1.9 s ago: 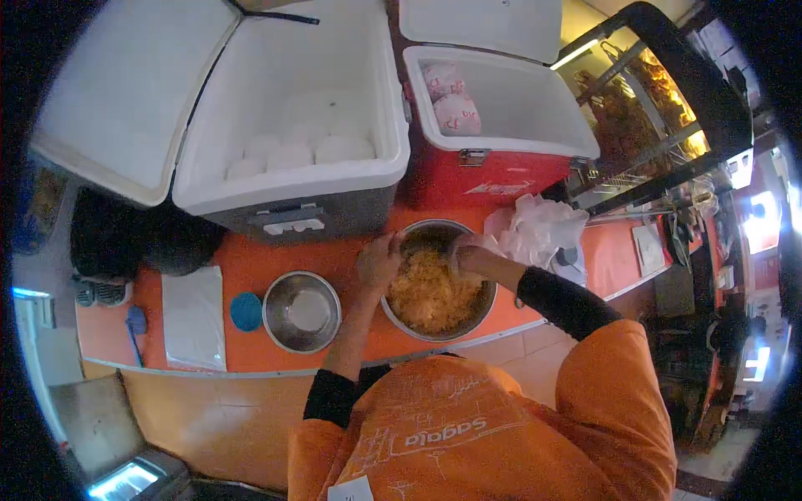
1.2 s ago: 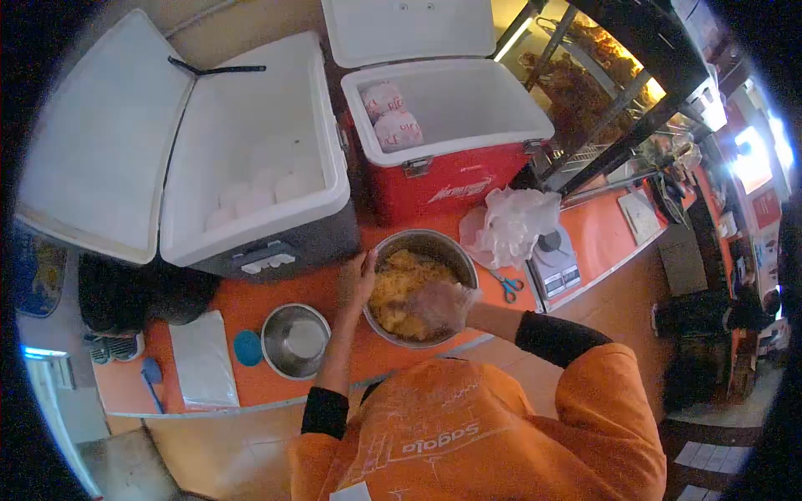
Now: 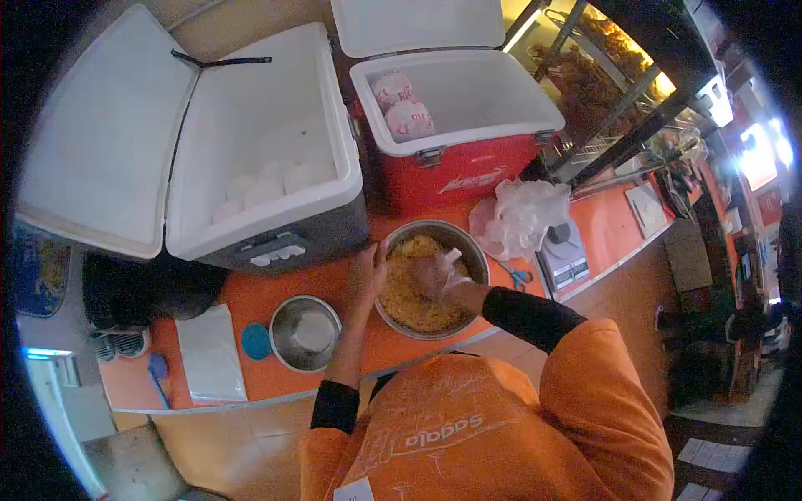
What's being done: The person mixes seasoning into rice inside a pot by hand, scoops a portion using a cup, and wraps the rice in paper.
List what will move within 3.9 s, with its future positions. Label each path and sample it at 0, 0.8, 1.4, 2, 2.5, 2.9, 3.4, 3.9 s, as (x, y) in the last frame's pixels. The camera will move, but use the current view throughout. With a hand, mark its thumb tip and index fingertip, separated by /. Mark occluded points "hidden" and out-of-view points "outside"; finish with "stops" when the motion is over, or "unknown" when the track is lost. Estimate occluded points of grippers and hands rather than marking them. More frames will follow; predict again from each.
cream rice paddle: hidden hidden (398, 295) hidden hidden hidden hidden (433, 316)
left hand: (384, 243)/(379, 246) (384, 243)/(377, 243) (393, 231)/(390, 239) (392, 234)/(388, 237) (389, 235)/(386, 239) (391, 236)/(389, 237) (407, 234)/(406, 237) (407, 235)/(405, 236)
right hand: (417, 288)/(414, 272) (443, 300)/(441, 277) (427, 300)/(420, 287) (423, 298)/(421, 285) (430, 299)/(425, 281) (422, 289)/(418, 268) (427, 301)/(409, 284) (447, 305)/(439, 294)

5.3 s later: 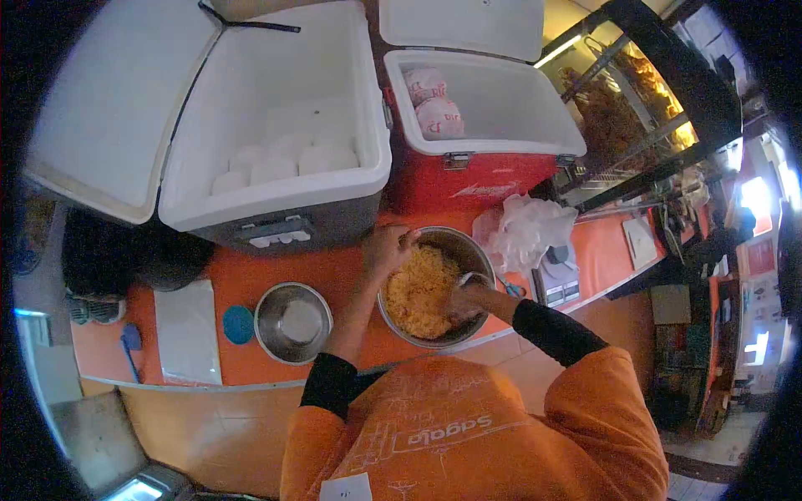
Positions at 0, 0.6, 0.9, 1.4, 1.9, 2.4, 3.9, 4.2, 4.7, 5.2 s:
cream rice paddle: hidden (441, 285) (442, 282) (443, 277) (451, 267) (454, 262) (442, 278) (473, 276) (468, 262) (441, 281)
small blue cup: (238, 324) (238, 324) (238, 324) (238, 324) (238, 324) (248, 306) (372, 278) (417, 289) (439, 281) (434, 283)
left hand: (418, 233)/(407, 237) (416, 230)/(402, 232) (418, 231)/(403, 237) (367, 267)/(368, 269) (251, 335)/(218, 327) (281, 314)/(232, 297) (388, 291)/(348, 253) (434, 299)/(408, 263) (445, 296)/(427, 256) (444, 312)/(433, 262)
right hand: (448, 306)/(446, 301) (453, 276)/(452, 277) (432, 289)/(436, 276) (455, 285)/(461, 270) (485, 252)/(470, 254) (474, 277)/(477, 265) (459, 294)/(455, 285) (489, 300)/(487, 293) (498, 283)/(494, 268) (457, 284)/(458, 288)

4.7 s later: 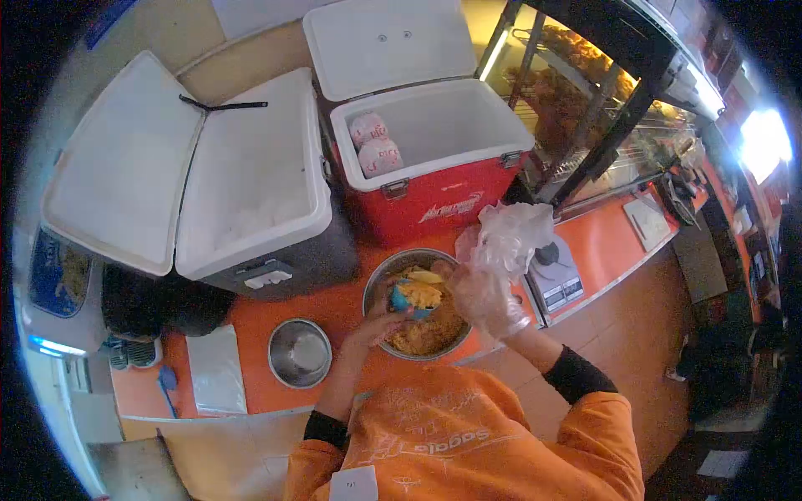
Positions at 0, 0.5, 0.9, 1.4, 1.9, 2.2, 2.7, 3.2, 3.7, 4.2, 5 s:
cream rice paddle: (429, 277) (417, 300) (429, 268) (421, 285) (413, 300) (431, 290) (414, 295) (414, 301) (411, 299) (421, 299) (414, 304)
small blue cup: (410, 299) (407, 301) (387, 299) (371, 288) (364, 286) (393, 301) (405, 301) (404, 303) (408, 301) (395, 300) (395, 307)
left hand: (413, 311)/(399, 278) (419, 326)/(406, 284) (406, 324)/(383, 275) (386, 303)/(364, 266) (355, 289)/(346, 272) (385, 300)/(381, 286) (396, 294)/(398, 287) (381, 294)/(399, 288) (393, 297)/(399, 280) (371, 298)/(385, 287) (371, 305)/(382, 292)
right hand: (461, 291)/(456, 278) (430, 300)/(439, 304) (442, 287)/(449, 279) (416, 302)/(419, 295) (432, 312)/(431, 306) (446, 303)/(445, 290) (440, 319)/(436, 295) (420, 304)/(436, 312) (419, 296)/(421, 294) (432, 298)/(443, 314) (427, 301)/(438, 315)

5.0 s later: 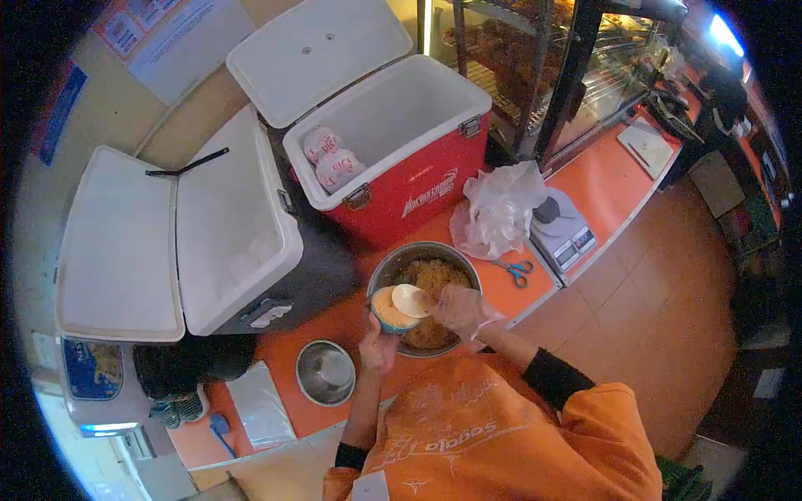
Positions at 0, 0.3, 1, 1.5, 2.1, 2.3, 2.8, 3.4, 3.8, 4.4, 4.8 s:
cream rice paddle: (415, 302) (429, 283) (452, 292) (409, 299) (402, 301) (407, 298) (410, 298) (416, 293) (418, 290) (413, 294) (419, 288)
small blue cup: (395, 311) (389, 316) (381, 326) (358, 354) (391, 371) (386, 371) stops
left hand: (370, 316)/(380, 299) (364, 323)/(376, 303) (351, 341)/(367, 319) (330, 367)/(342, 342) (373, 382)/(380, 365) (368, 384)/(375, 369) (376, 404)/(376, 393) (273, 440)/(266, 437) (276, 431)/(262, 426) (287, 439)/(273, 426) (275, 412)/(262, 410)
right hand: (422, 299)/(441, 308) (436, 282)/(451, 286) (457, 296)/(462, 284) (436, 289)/(443, 268) (423, 304)/(420, 289) (422, 301)/(419, 285) (432, 297)/(433, 276) (452, 292)/(458, 273) (456, 292)/(462, 275) (451, 293)/(455, 280) (456, 288)/(464, 274)

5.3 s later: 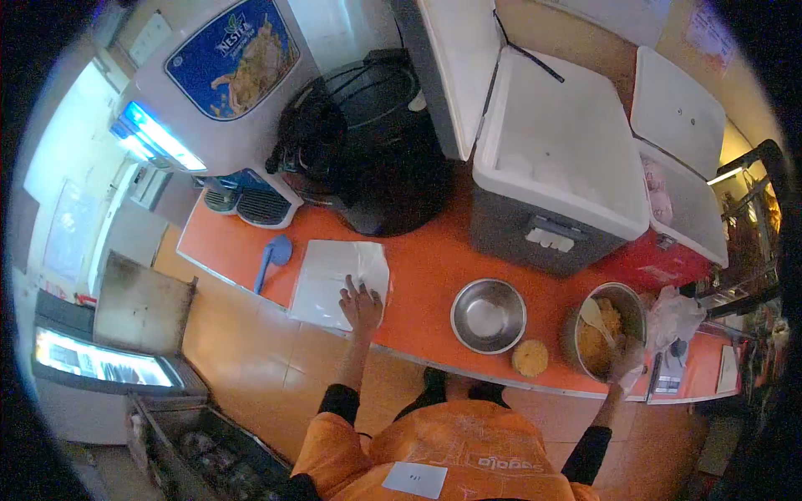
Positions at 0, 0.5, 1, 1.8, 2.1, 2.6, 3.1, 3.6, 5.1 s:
plastic pack of white wrapping papers: (340, 284) (339, 283) (340, 282) (343, 281) (344, 282) (344, 281) (374, 286) (405, 300) (433, 295)
left hand: (370, 293)/(363, 283) (371, 286)/(364, 284) (379, 284)/(364, 275) (370, 287)/(373, 281) (383, 291)/(372, 283) (380, 295)/(372, 286) (408, 277)/(407, 278) (453, 268)/(450, 272) (365, 337)/(361, 338)

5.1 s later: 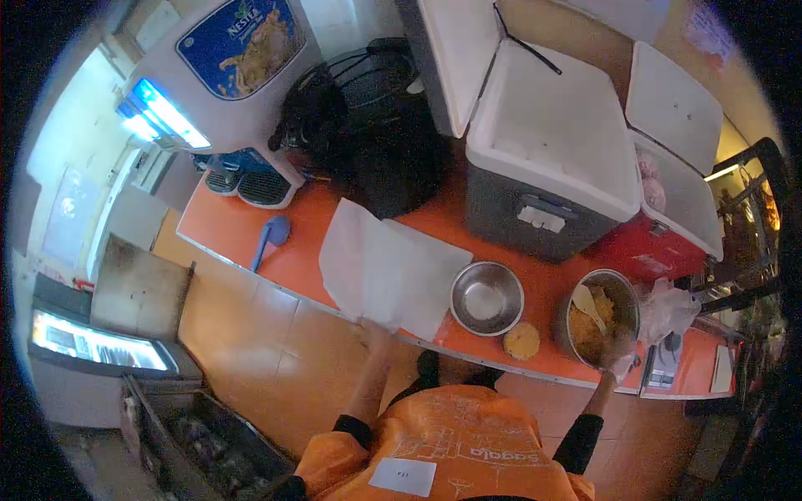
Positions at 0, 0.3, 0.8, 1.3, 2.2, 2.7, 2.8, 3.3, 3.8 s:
cream rice paddle: (588, 306) (588, 306) (589, 303) (591, 302) (588, 303) (590, 302) (592, 302) (596, 301) (613, 301)
single white wrapping paper sheet: (366, 266) (396, 276) (406, 280) (406, 283) (399, 286) (392, 280) (395, 281) (405, 289) (405, 289)
left hand: (358, 317)/(354, 318) (384, 322)/(385, 320) (398, 328)/(400, 332) (378, 315)/(371, 312) (422, 315)/(418, 302) (407, 299)/(386, 262) (408, 309)/(389, 268) (516, 369)/(537, 324) (522, 352)/(536, 328)
right hand: (610, 336)/(616, 333) (610, 332)/(616, 328) (611, 330)/(616, 329) (606, 334)/(612, 323) (603, 329)/(610, 324) (610, 321)/(615, 325) (612, 320)/(615, 327) (609, 323)/(622, 313) (649, 321)/(637, 300)

